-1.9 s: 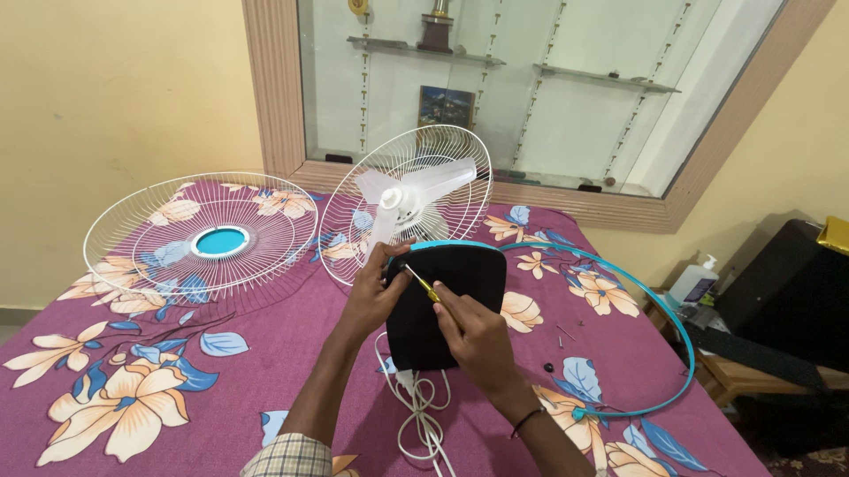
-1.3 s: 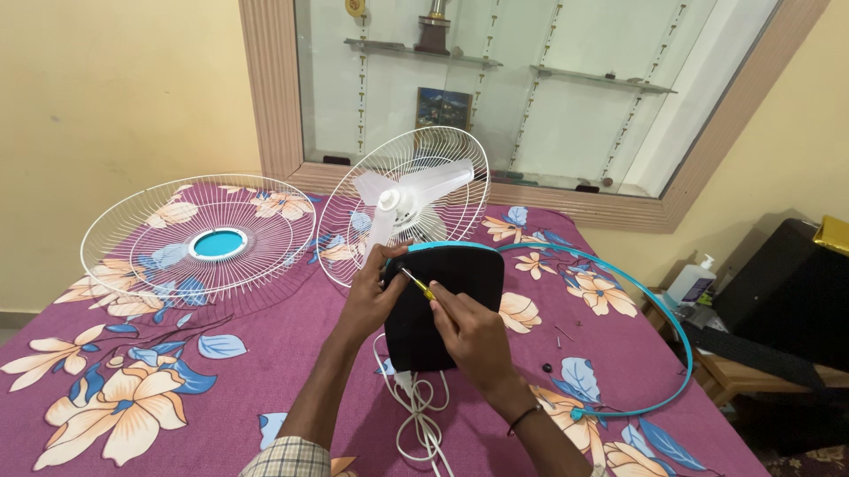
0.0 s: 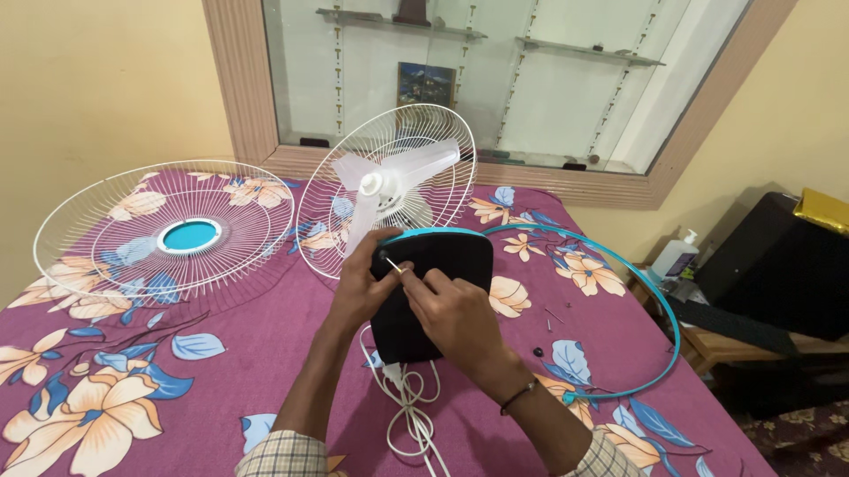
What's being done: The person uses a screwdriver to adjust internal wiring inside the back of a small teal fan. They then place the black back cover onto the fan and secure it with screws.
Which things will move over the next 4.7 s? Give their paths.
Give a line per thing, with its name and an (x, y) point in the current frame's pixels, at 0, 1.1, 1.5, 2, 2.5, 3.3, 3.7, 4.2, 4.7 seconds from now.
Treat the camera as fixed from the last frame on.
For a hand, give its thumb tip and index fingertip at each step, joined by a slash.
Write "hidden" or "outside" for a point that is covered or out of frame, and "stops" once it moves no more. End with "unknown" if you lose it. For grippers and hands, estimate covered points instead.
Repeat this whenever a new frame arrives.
yellow-handled screwdriver: (402, 273) (396, 275) (405, 284) (417, 284) (405, 278) (392, 275) (400, 272) (443, 283) (408, 289)
teal table fan with black base cover: (424, 258) (425, 258) (427, 258) (426, 259) (425, 258) (422, 258) (421, 256) (409, 257) (400, 255)
left hand: (410, 268)/(398, 236) (410, 269)/(396, 234) (409, 270)/(396, 233) (411, 270)/(398, 231) (404, 257)/(398, 232) (402, 256)/(395, 231) (399, 257)/(392, 232) (385, 254)/(384, 230) (379, 282)/(349, 241)
right hand: (408, 297)/(402, 270) (399, 300)/(397, 274) (403, 287)/(403, 278) (419, 298)/(423, 275) (411, 298)/(412, 279) (390, 287)/(397, 279) (408, 269)/(411, 275) (441, 286)/(442, 281) (408, 296)/(406, 277)

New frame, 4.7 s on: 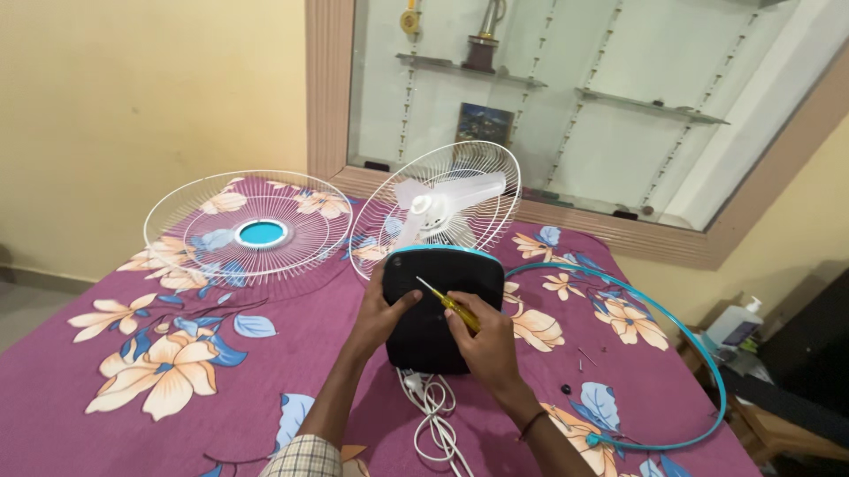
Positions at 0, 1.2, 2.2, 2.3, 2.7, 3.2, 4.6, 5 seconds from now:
yellow-handled screwdriver: (448, 303) (421, 294) (422, 294) (427, 299) (439, 293) (445, 306) (442, 283) (436, 280)
left hand: (423, 295)/(401, 255) (424, 274)/(414, 248) (425, 320)/(409, 290) (425, 336)/(411, 305) (424, 364)/(411, 314) (410, 347)/(400, 321) (411, 328)/(406, 307) (421, 331)/(408, 309)
right hand: (448, 310)/(448, 292) (420, 303)/(426, 281) (423, 300)/(424, 284) (422, 309)/(427, 290) (441, 306)/(443, 288) (444, 313)/(451, 308) (446, 301)/(447, 282) (443, 299)/(442, 280)

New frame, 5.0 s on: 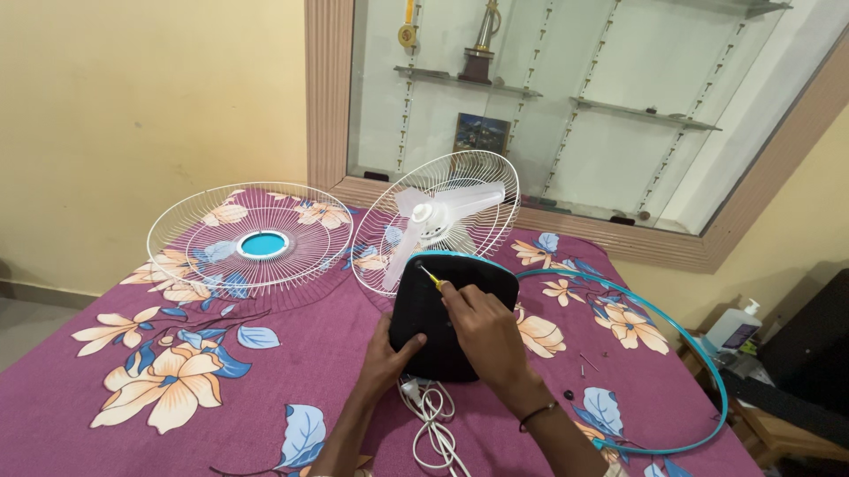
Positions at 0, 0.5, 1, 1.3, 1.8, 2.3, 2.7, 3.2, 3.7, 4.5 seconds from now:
yellow-handled screwdriver: (439, 285) (444, 274) (459, 281) (463, 289) (457, 297) (460, 296) (457, 293) (452, 287) stops
right hand: (446, 303)/(444, 285) (454, 299)/(449, 282) (450, 276)/(459, 288) (469, 290)/(466, 290) (462, 318)/(464, 293) (464, 308)/(469, 290) (459, 301)/(465, 287) (451, 300)/(459, 297) (444, 301)/(456, 301) (442, 286)/(460, 299)

